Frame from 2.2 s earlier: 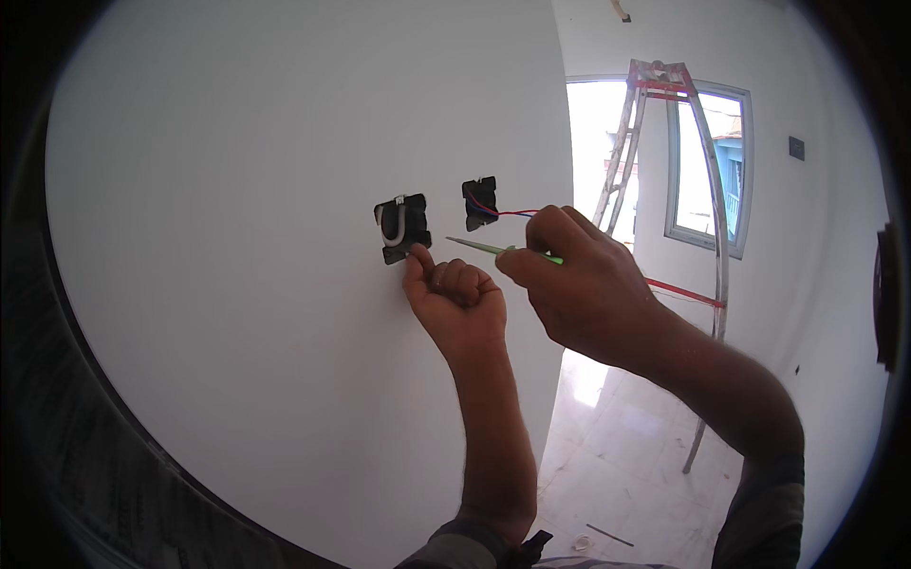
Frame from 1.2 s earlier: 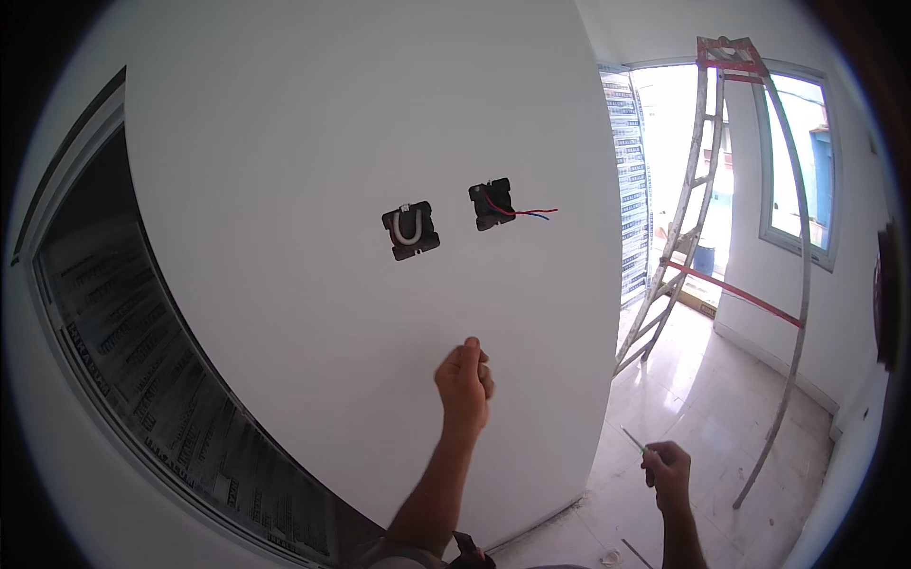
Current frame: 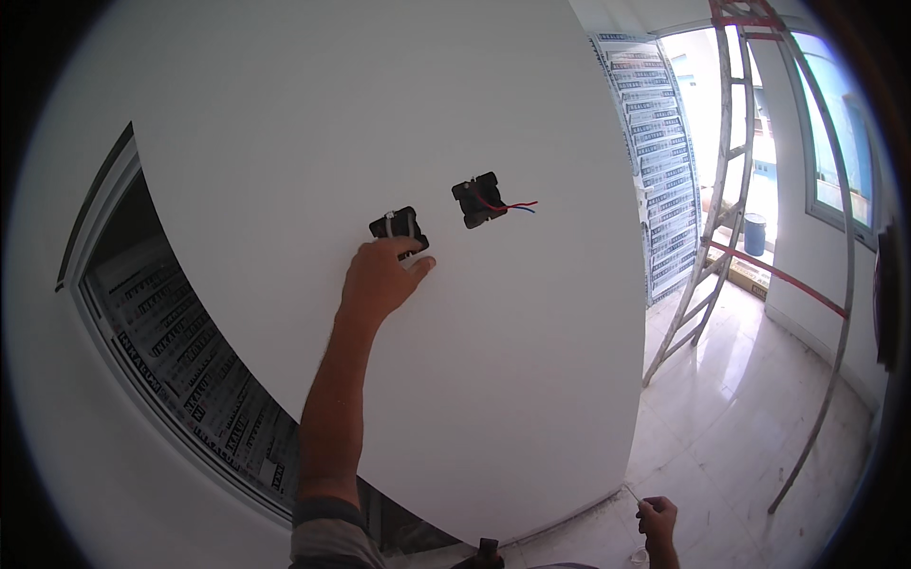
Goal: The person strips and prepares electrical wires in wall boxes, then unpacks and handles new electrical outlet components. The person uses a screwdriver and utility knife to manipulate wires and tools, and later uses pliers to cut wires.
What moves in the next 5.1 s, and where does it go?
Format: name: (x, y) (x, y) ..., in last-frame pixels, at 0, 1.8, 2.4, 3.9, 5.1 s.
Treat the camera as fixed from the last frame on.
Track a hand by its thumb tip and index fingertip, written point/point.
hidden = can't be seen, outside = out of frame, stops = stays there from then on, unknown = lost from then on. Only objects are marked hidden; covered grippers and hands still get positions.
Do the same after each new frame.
green-handled screwdriver: (638, 501) (437, 229) (428, 220) (430, 217) (411, 220)
left hand: (426, 265)/(410, 245) (418, 221)/(438, 210) (417, 212)/(435, 206) (419, 212)/(440, 199) (414, 212)/(428, 198)
right hand: (642, 505)/(643, 504) (442, 241)/(440, 228) (434, 219)/(437, 220) (444, 236)/(437, 213) (427, 235)/(415, 212)

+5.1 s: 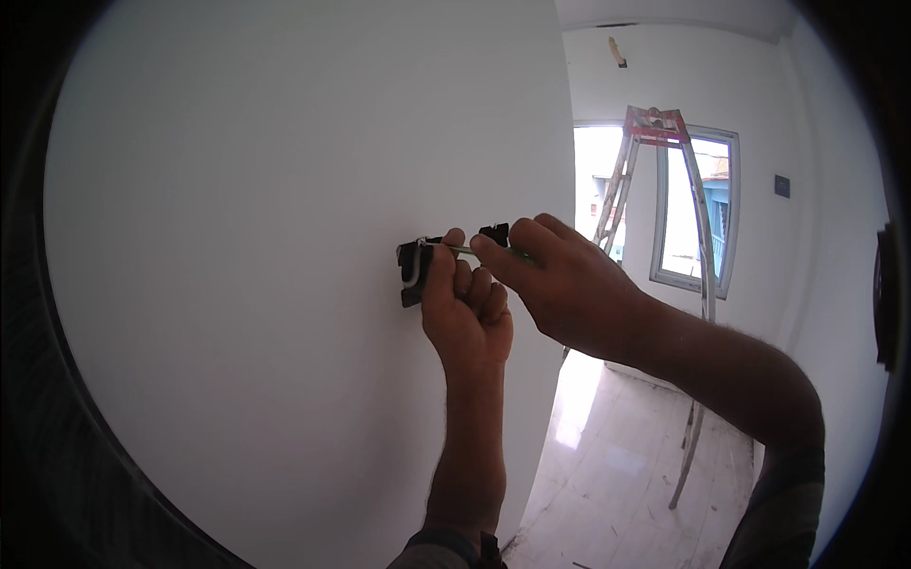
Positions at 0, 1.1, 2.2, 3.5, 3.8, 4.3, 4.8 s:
green-handled screwdriver: (474, 252) (485, 261) (579, 321) (606, 522) (591, 532) outside outside
left hand: (436, 246)/(457, 233) (435, 250)/(454, 236) (408, 244)/(416, 238) (491, 518)/(511, 507) (480, 555)/(501, 556) outside outside
right hand: (499, 272)/(482, 244) (508, 276)/(510, 272) (605, 342)/(599, 323) (609, 524)/(598, 521) (570, 543)/(560, 546) outside outside

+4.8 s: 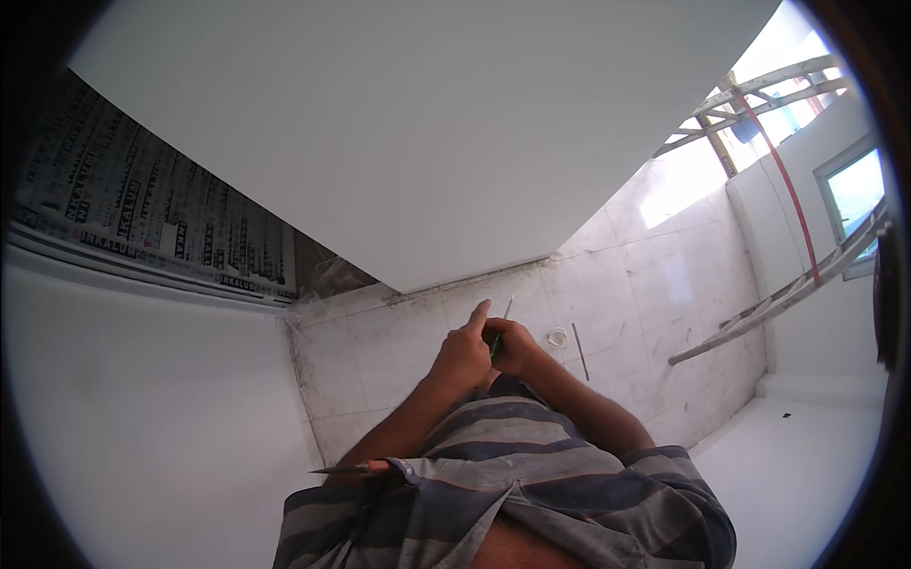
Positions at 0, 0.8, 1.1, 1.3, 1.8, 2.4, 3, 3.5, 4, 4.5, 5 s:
green-handled screwdriver: (501, 331) (532, 338) (536, 325) (547, 322) (519, 310) (503, 299) stops
utility knife: (363, 469) (289, 493) (336, 432) (460, 423) (503, 451) hidden hidden (454, 328) (531, 291) (573, 284) (575, 270)
left hand: (487, 334)/(481, 306) (262, 503)/(285, 501) (298, 414)/(329, 412) (442, 400)/(454, 406) (484, 431)/(494, 435) (475, 450)/(485, 455) (463, 415)/(472, 418) (460, 324)/(470, 329) (499, 61)/(497, 40) unknown
right hand: (484, 324)/(474, 327) (523, 328)/(515, 334) (528, 323)/(522, 331) (536, 327)/(536, 331) (516, 312)/(517, 313) (501, 293)/(506, 294) (513, 339)/(515, 339) (467, 332)/(464, 328) (541, 292)/(533, 293) (585, 284)/(576, 285) (589, 270)/(580, 273)

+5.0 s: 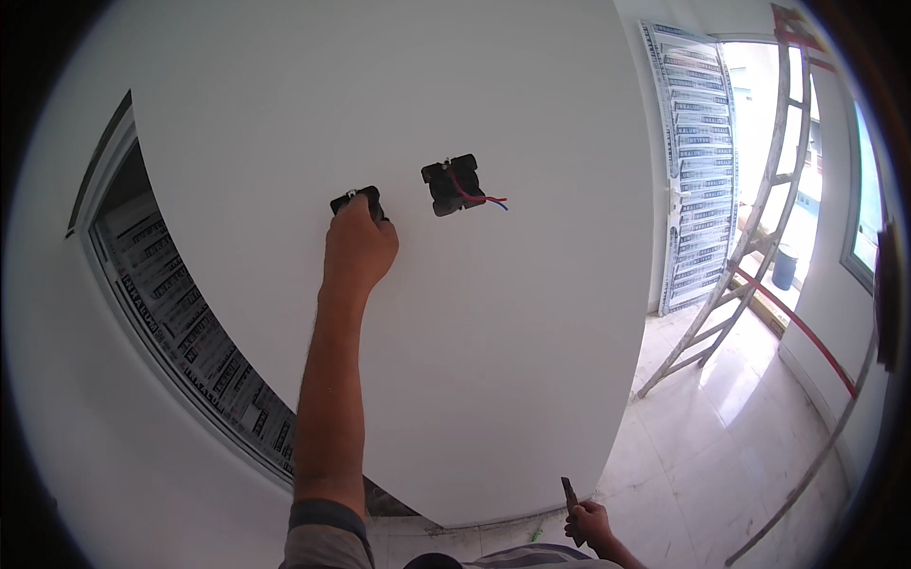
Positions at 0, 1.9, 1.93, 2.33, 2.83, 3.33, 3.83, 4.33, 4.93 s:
utility knife: (574, 509) (585, 504) (584, 504) (570, 486) (571, 411) (428, 262) (420, 256) (419, 252) (426, 255)
white sheathed cable: hidden (372, 233) (373, 234) (374, 238) (388, 234) (395, 232) (398, 232) (404, 232) (407, 234)
left hand: (374, 221)/(367, 208) (375, 256)/(381, 255) (377, 261)/(382, 257) (369, 270)/(379, 264) (402, 259)/(423, 253) (411, 280)/(433, 268) (416, 285)/(434, 276) (422, 285)/(440, 274) (428, 291)/(446, 277)
right hand: (574, 509)/(569, 512) (583, 505)/(583, 508) (582, 504)/(582, 507) (570, 486)/(570, 480) (562, 403)/(565, 390) (401, 220)/(415, 236) (385, 206)/(403, 226) (385, 208)/(401, 227) (390, 217)/(410, 232)

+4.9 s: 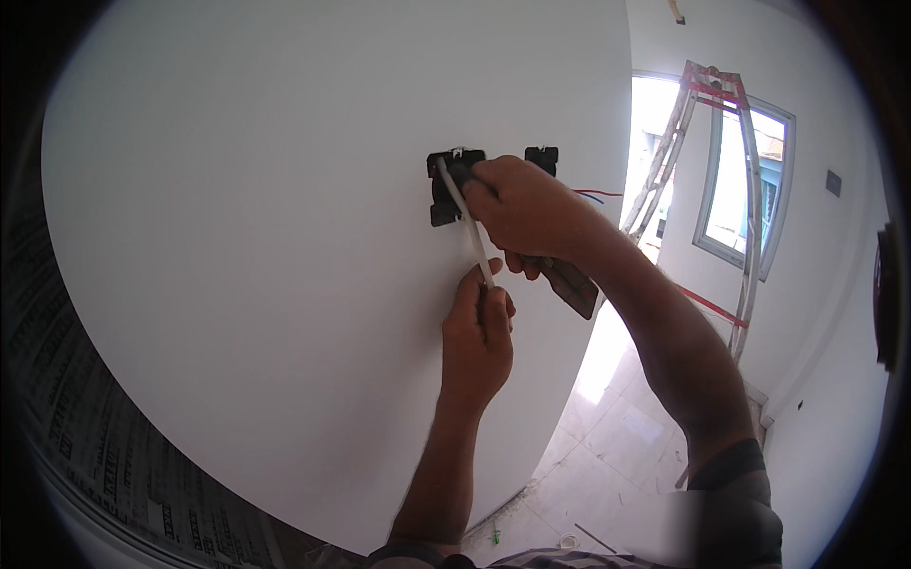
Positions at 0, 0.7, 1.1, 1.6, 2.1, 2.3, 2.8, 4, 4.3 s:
utility knife: (527, 243) (531, 265) (540, 281) (542, 297) (527, 311) (522, 314) (510, 309) (507, 324) (506, 328)
white sheathed cable: (470, 222) (468, 222) (478, 228) (478, 228) (474, 248) (475, 254) (481, 263) (475, 267) (475, 268)
left hand: (489, 291)/(499, 273) (491, 289)/(509, 284) (468, 306)/(468, 290) (430, 235)/(432, 214) (453, 222)/(460, 216) (452, 226)/(455, 219) (456, 219)/(448, 225) (455, 226)/(455, 224) (455, 225)/(455, 225)
right hand: (471, 195)/(487, 218) (485, 209)/(495, 236) (493, 226)/(504, 255) (506, 244)/(514, 273) (496, 263)/(501, 286) (488, 277)/(496, 285) (487, 287)/(500, 292) (489, 312)/(502, 316) (488, 316)/(501, 320)

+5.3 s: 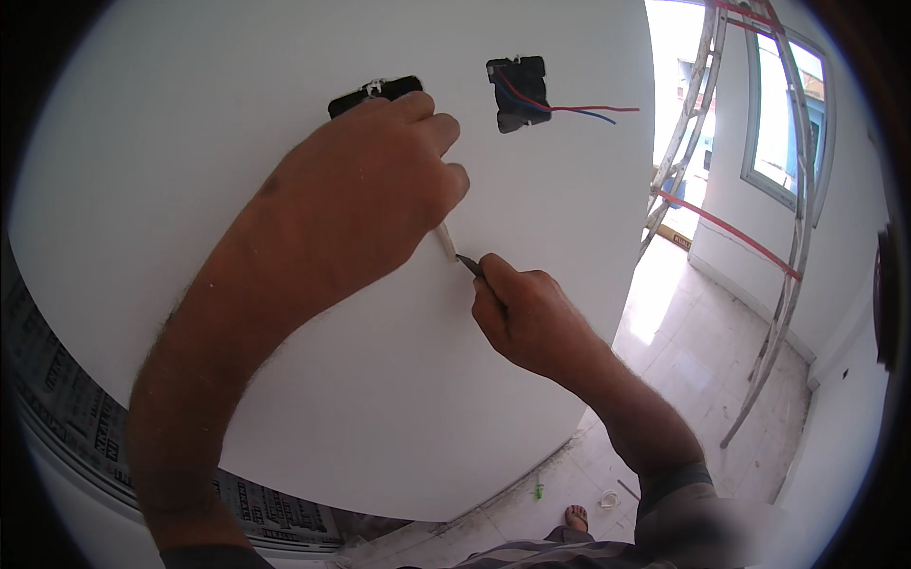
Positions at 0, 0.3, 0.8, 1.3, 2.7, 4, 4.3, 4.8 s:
utility knife: (503, 302) (505, 309) (514, 308) (527, 304) (528, 279) hidden (468, 265) (578, 405)
white sheathed cable: (443, 233) (408, 161) (406, 171) (397, 160) (399, 177) (382, 137) (386, 130) (391, 136)
left hand: (408, 192)/(417, 184) (426, 251)/(432, 245) (426, 260)/(447, 239) (434, 263)/(449, 245) (435, 254)/(432, 250) (292, 12)/(290, 43) outside/(262, 12) (410, 132)/(373, 166)
right hand: (480, 288)/(498, 298) (478, 294)/(494, 297) (491, 300)/(505, 302) (504, 306)/(519, 313) (460, 265)/(472, 276) (448, 233)/(460, 227) (466, 264)/(472, 260) (545, 364)/(540, 372)

